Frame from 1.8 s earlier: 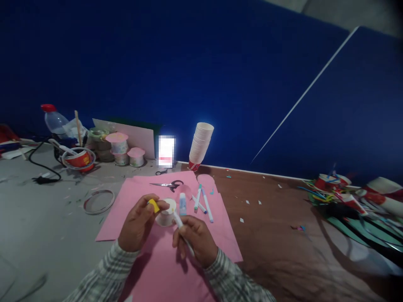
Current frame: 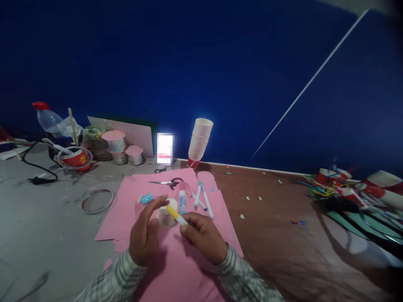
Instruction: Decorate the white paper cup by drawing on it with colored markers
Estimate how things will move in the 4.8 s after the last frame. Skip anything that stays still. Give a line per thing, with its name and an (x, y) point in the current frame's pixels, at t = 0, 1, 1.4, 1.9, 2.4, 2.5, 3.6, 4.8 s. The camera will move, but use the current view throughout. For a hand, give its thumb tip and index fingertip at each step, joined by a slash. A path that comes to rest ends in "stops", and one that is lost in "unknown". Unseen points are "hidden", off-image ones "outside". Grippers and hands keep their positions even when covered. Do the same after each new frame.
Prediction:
white marker with green end: (198, 196) (198, 196) (198, 196) (198, 196) (198, 196) (198, 196) (198, 196) (161, 222)
green marker cap: (200, 184) (200, 184) (200, 184) (200, 184) (200, 184) (200, 184) (200, 184) (144, 208)
white marker with yellow end: (182, 221) (193, 219) stops
yellow marker cap: (172, 211) (188, 201) stops
white marker with dark blue cap: (201, 204) (201, 204) (197, 202) (184, 204) (178, 253) (177, 253) (197, 206) (194, 205)
left hand: (157, 220)/(161, 199) (150, 199)/(153, 190) (152, 200)/(154, 191) (150, 204)/(154, 193) (168, 243)/(172, 244) (168, 246)/(175, 246) (147, 200)/(152, 200) (147, 212)/(155, 204)
right hand: (183, 225)/(175, 224) (203, 208)/(202, 201) (199, 205)/(201, 205) (198, 209)/(195, 211) (172, 253)/(160, 264) (170, 253)/(155, 268) (196, 208)/(200, 204) (183, 235)/(166, 236)

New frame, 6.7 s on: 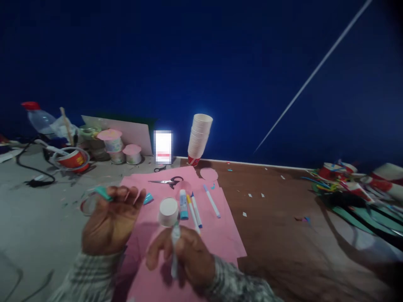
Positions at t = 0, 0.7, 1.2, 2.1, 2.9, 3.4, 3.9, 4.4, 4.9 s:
white paper cup with green drawing: (169, 212) (169, 212) (166, 211) (153, 209) stops
white marker with green end: (175, 251) (199, 219) (189, 220) (188, 228) (188, 224) stops
left hand: (95, 192)/(106, 193) (155, 218)/(157, 209) (169, 222)/(167, 201) (152, 205)/(157, 196) stops
right hand: (172, 247)/(163, 263) (200, 224)/(191, 202) (179, 230)/(188, 207) (176, 227)/(169, 218) (178, 220)/(173, 218) (179, 219)/(173, 218) (178, 220)/(172, 219) (182, 219)/(175, 217) (181, 218)/(176, 216)

